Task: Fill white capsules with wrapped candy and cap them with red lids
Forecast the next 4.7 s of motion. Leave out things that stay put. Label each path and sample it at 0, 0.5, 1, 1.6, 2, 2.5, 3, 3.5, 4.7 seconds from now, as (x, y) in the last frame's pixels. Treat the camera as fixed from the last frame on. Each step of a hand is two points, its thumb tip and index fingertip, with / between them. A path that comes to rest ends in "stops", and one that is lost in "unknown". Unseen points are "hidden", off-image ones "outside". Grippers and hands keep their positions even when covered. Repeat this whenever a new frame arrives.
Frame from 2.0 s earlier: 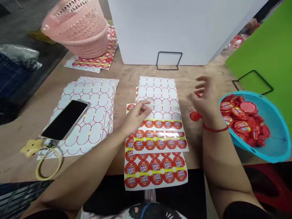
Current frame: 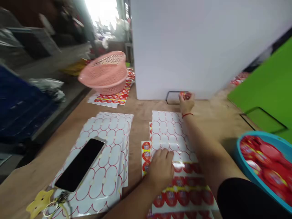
red round lid: hidden hidden hidden (168, 160) (169, 159) (169, 160) (167, 158) (148, 146) (154, 149)
red round lid: (200, 152) (200, 152) (197, 144) (172, 149) (172, 155) (172, 151) (170, 149) (150, 135) (156, 142)
mostly used sticker sheet: (172, 139) (172, 139) (172, 139) (172, 139) (172, 139) (172, 139) (172, 139) (160, 142) (164, 140)
sticker sheet with rows of red labels: (182, 192) (182, 192) (182, 192) (182, 192) (182, 192) (182, 192) (182, 192) (182, 192) (190, 187)
left hand: (170, 165)/(173, 158) (172, 163)/(176, 161) (168, 151)/(168, 142) (162, 144)/(163, 144) (172, 162)/(165, 142) (172, 160)/(169, 150) (169, 157)/(168, 150) (151, 142)/(149, 136) (153, 147)/(158, 142)
right hand: (180, 96)/(185, 95) outside/(277, 111) (195, 152)/(200, 150) (170, 156)/(166, 144) (175, 164)/(172, 143) (169, 152)/(169, 146) (171, 148)/(173, 141) (177, 167)/(165, 150) (178, 152)/(182, 130)

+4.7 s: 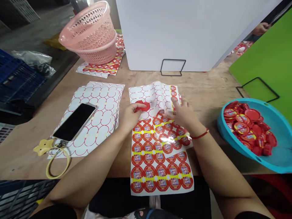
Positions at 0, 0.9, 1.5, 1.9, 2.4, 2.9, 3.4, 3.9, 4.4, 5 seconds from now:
red round lid: (139, 105) (139, 102) (130, 98) (128, 99) (134, 100) (148, 114) (149, 112) (149, 113) (150, 114) (152, 114)
red round lid: (146, 106) (146, 103) (136, 95) (133, 97) (138, 98) (158, 112) (159, 113) (160, 114) (162, 114) (164, 114)
mostly used sticker sheet: (154, 106) (155, 120) (158, 134) (163, 143) (163, 139) (165, 148) stops
sticker sheet with rows of red labels: (171, 140) (165, 166) (165, 182) (165, 189) (165, 189) hidden hidden hidden hidden hidden
left hand: (142, 110)/(146, 106) (142, 108)/(146, 104) (138, 103)/(139, 99) (136, 104)/(137, 99) (141, 106)/(141, 101) (157, 123)/(159, 122) (156, 122)/(161, 121) (158, 125)/(163, 123) (161, 128)/(166, 126) (161, 128)/(167, 128)
right hand: (167, 117)/(173, 98) (152, 138)/(150, 116) (158, 139)/(151, 117) (161, 136)/(151, 119) (159, 132)/(153, 115) (156, 111)/(155, 110) (156, 112)/(153, 108) (155, 113)/(155, 113) (156, 113)/(157, 112) (156, 113)/(159, 110)

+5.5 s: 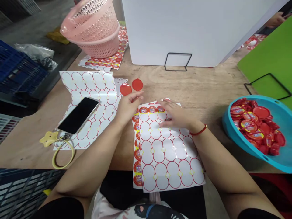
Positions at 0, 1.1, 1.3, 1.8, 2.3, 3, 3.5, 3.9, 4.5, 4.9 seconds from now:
red round lid: (125, 89) (134, 95) (134, 96) (137, 97) (139, 97) (132, 95) (141, 97) stops
red round lid: (137, 85) (151, 92) (152, 93) (157, 95) (158, 96) (148, 93) (159, 101) stops
left hand: (145, 98)/(146, 93) (156, 109)/(156, 100) (157, 109)/(157, 101) (158, 108)/(162, 104) (159, 109)/(163, 104) (150, 104)/(151, 101) (157, 110)/(159, 113) (156, 111)/(159, 114) stops
right hand: (160, 122)/(157, 101) (160, 108)/(159, 101) (161, 108)/(159, 102) (163, 106)/(160, 105) (164, 107)/(160, 106) (164, 117)/(160, 121) (167, 106)/(167, 102) (163, 108)/(162, 102) stops

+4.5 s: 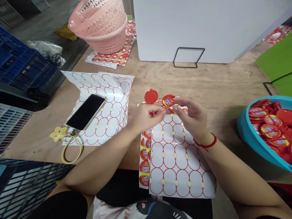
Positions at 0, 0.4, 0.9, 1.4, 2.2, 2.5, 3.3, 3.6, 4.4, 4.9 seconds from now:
red round lid: (151, 96) (151, 96) (155, 99) (144, 97) (147, 97) (142, 93) (156, 103) (155, 102) (152, 98) (150, 98)
red round lid: (168, 100) (167, 100) (169, 105) (162, 109) (165, 112) (221, 89) (259, 63) (259, 63) hidden hidden
mostly used sticker sheet: (178, 147) (178, 147) (178, 147) (178, 147) (178, 147) (178, 147) (178, 147) (178, 147) (177, 154) (174, 153)
round red printed sticker: (169, 102) (168, 102) (169, 106) (163, 108) (166, 111) hidden hidden hidden hidden hidden
left hand: (165, 112)/(169, 113) (165, 112)/(169, 114) (169, 115)/(171, 119) (165, 104)/(164, 104) (171, 109)/(168, 111) (156, 95)/(165, 96) (166, 119)/(167, 104) (165, 119)/(167, 104) (163, 113)/(167, 103) (162, 111)/(167, 105)
right hand: (174, 107)/(173, 101) (173, 107)/(171, 102) (173, 104)/(177, 95) (170, 107)/(172, 100) (163, 115)/(169, 120) (217, 90)/(200, 93) (192, 98)/(196, 90) (180, 100)/(181, 93) (165, 112)/(164, 105) (165, 109)/(163, 106)

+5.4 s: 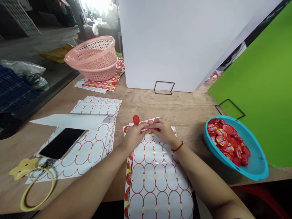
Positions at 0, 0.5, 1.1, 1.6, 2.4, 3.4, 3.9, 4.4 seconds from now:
red round lid: (136, 119) (137, 121) (140, 122) (151, 127) (151, 125) (150, 131) (149, 129) (150, 132)
mostly used sticker sheet: (156, 172) (156, 165) (161, 168) (162, 174) stops
round red printed sticker: hidden hidden (159, 127) (162, 124) (153, 126) (150, 131) (149, 129) hidden
left hand: (146, 131)/(150, 126) (149, 131)/(150, 125) (150, 130)/(151, 132) (159, 141)/(161, 140) (151, 130)/(148, 121) (154, 131)/(152, 130) (154, 128)/(152, 131) (152, 130)/(152, 132)
right hand: (149, 129)/(148, 128) (148, 130)/(148, 130) (154, 132)/(157, 131) (157, 129)/(161, 110) (155, 127)/(155, 125) (153, 129)/(151, 120) (146, 136)/(150, 132) (144, 137)/(155, 137)

